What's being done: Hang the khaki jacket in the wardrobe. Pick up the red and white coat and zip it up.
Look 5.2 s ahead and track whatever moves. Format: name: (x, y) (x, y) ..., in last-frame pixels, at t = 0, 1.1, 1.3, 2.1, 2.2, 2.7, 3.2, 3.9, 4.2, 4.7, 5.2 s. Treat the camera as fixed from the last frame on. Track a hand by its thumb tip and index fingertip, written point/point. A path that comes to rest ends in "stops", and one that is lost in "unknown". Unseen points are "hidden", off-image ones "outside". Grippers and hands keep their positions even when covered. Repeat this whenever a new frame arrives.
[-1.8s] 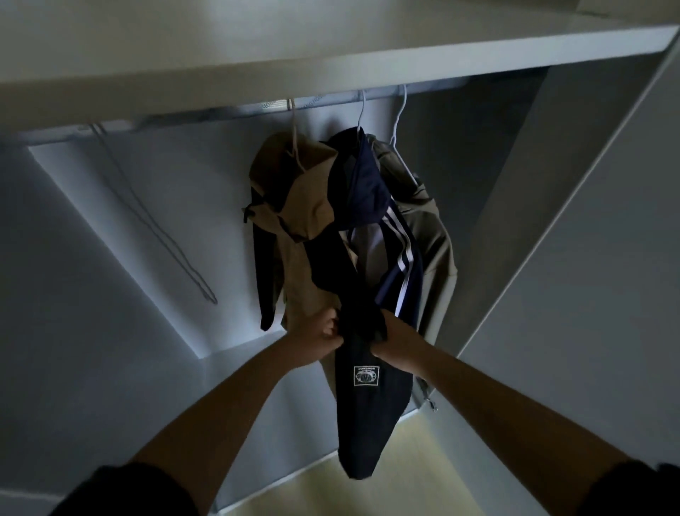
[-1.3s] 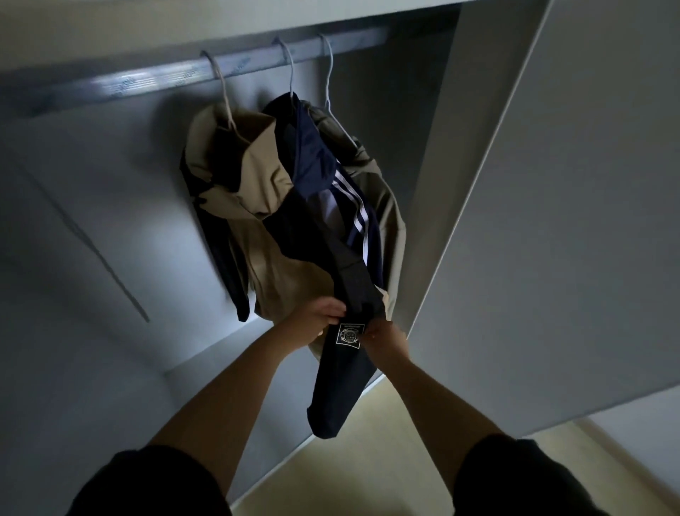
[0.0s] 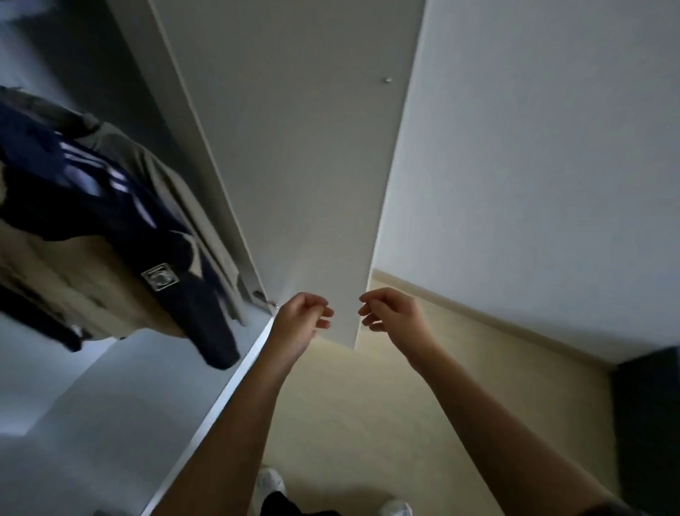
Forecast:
left hand: (318, 305)/(328, 304) outside outside outside outside outside outside outside outside outside outside
right hand: (374, 303)/(360, 302) outside outside outside outside outside outside outside outside outside outside

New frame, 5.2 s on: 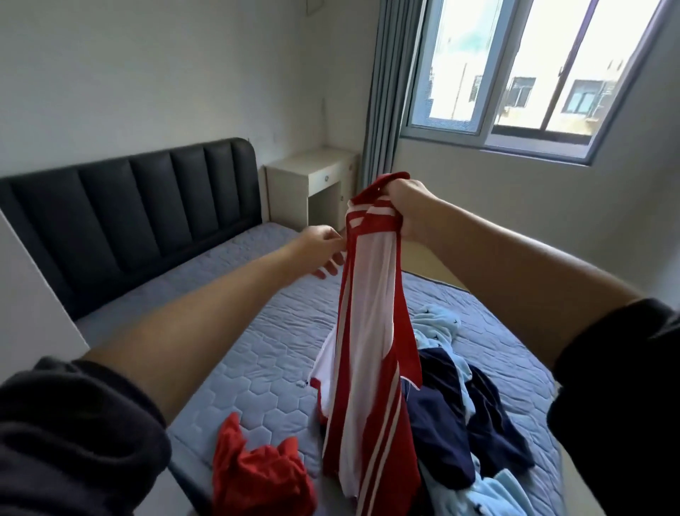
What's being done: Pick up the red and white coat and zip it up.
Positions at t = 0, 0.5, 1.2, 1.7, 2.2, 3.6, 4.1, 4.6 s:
red and white zip coat: (372, 340) (365, 319) (376, 342) (367, 340) (353, 346) (416, 434) (412, 444) (411, 443)
left hand: (346, 240)/(346, 252) (362, 253)/(366, 250) (316, 244)/(310, 254) (319, 156)/(331, 171) (295, 200)/(267, 208) (375, 457)/(378, 458) (369, 513)/(367, 505) outside
right hand: (375, 202)/(366, 198) (410, 170)/(386, 168) (476, 138)/(470, 152) (477, 244)/(465, 216) (564, 252)/(559, 249) (431, 486)/(428, 481) outside outside

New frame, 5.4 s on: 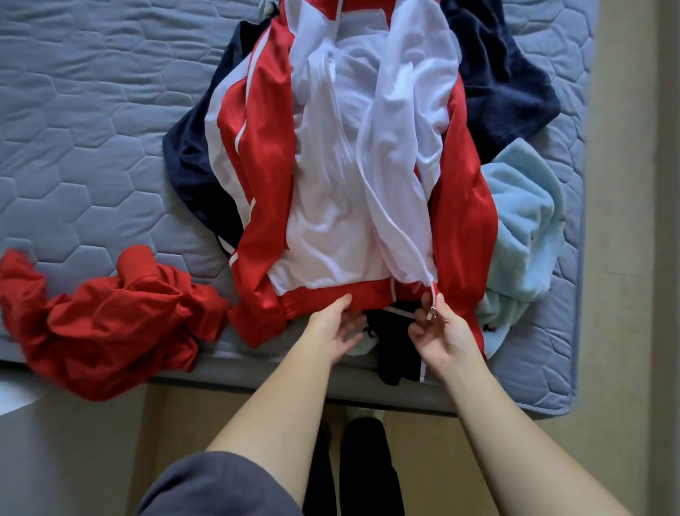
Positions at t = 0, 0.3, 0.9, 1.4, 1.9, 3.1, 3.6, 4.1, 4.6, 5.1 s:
red and white zip coat: (356, 170) (357, 168) (349, 178) (338, 184) (338, 186) (343, 182) (339, 176) (341, 180) (346, 187) (350, 181)
left hand: (356, 298)/(357, 302) (378, 288)/(377, 292) (339, 312)/(341, 309) (316, 311)/(314, 306) (318, 305)/(311, 306) (336, 308)/(328, 321) (324, 311)/(314, 326) (322, 314)/(312, 327) (309, 332)/(290, 339) (338, 285)/(327, 295)
right hand: (430, 293)/(425, 291) (434, 291)/(431, 290) (367, 327)/(367, 316) (336, 324)/(335, 313) (337, 325)/(337, 310) (349, 311)/(341, 321) (330, 317)/(345, 321) (340, 322)/(342, 323) (365, 256)/(370, 266) (375, 236)/(378, 248)

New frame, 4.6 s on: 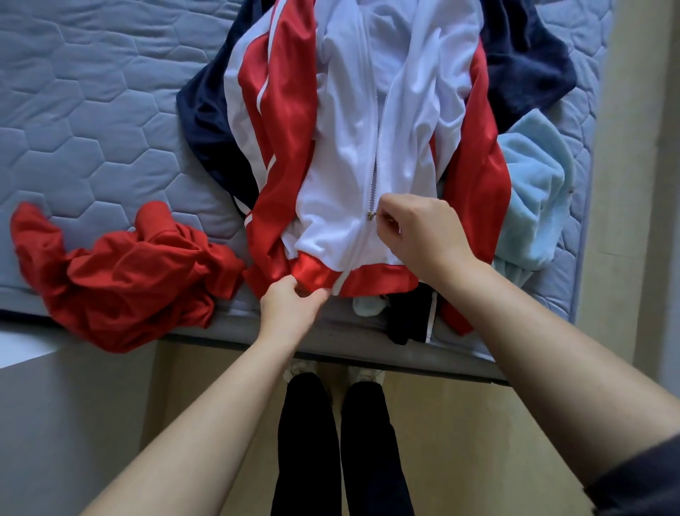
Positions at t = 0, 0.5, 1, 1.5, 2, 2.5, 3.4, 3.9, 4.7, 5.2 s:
red and white zip coat: (372, 144) (377, 137) (367, 133) (369, 139) (372, 135) (366, 156) (368, 159) (379, 142) hidden hidden
left hand: (327, 287)/(308, 294) (357, 242)/(347, 251) (375, 198)/(357, 191) (349, 246)/(339, 248) (373, 169)/(363, 173) (361, 227)/(352, 233) (371, 72)/(359, 87) (386, 58)/(390, 36) unknown
right hand: (388, 211)/(393, 221) (400, 191)/(402, 203) (391, 145)/(392, 154) (433, 97)/(421, 105) (429, 104)/(421, 115) (436, 122)/(420, 124) (425, 113)/(420, 120) (410, 81)/(419, 93) unknown

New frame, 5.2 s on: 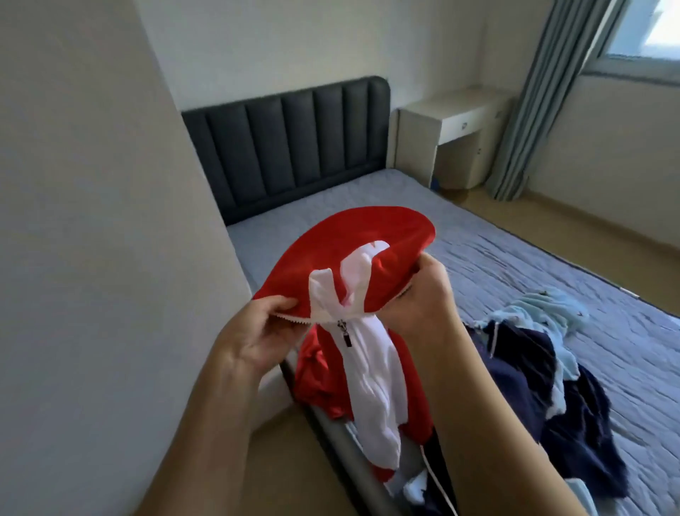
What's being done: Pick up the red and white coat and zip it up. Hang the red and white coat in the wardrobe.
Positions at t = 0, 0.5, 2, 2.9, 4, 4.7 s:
red and white zip coat: (356, 330) outside hidden hidden hidden hidden
left hand: (298, 304)/(309, 284) outside unknown
right hand: (391, 253)/(369, 240) outside unknown

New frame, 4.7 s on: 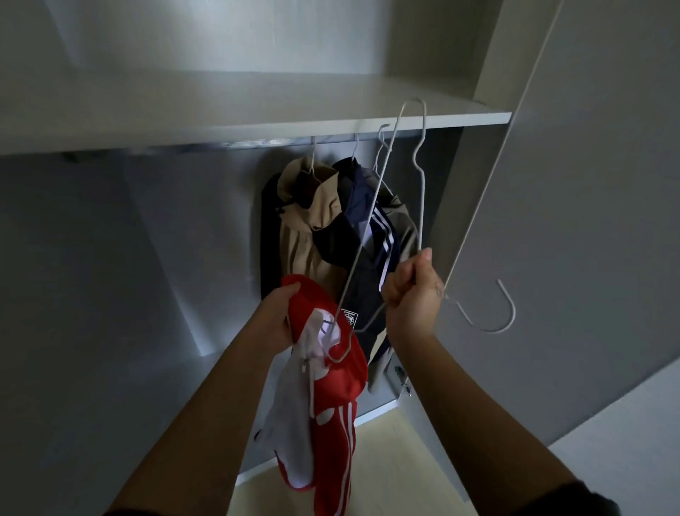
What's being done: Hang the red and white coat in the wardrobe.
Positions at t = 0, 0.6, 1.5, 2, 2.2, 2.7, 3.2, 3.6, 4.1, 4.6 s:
red and white zip coat: (317, 394) (363, 397) (430, 406) (486, 418) (497, 414) (493, 389) (491, 383) (491, 395) (474, 396) (462, 374)
white wire hanger: (404, 255) (439, 349) (566, 397) (591, 363) (610, 343) (605, 305) (603, 308) (602, 311) (603, 306) (553, 272)
left hand: (304, 285)/(313, 296) (314, 268)/(319, 275) (369, 269)/(366, 290) (437, 277)/(434, 301) (433, 287)/(430, 307) (416, 269)/(421, 281) (415, 301)/(423, 294) (463, 280)/(447, 296) (409, 286)/(402, 287) (423, 275)/(411, 287)
right hand: (422, 250)/(408, 281) (410, 342)/(415, 379) (470, 361)/(485, 395) (467, 346)/(481, 364) (475, 328)/(499, 347) (484, 291)/(493, 315) (491, 295)/(496, 318) (482, 299)/(495, 320) (481, 298)/(493, 317) (485, 277)/(484, 274)

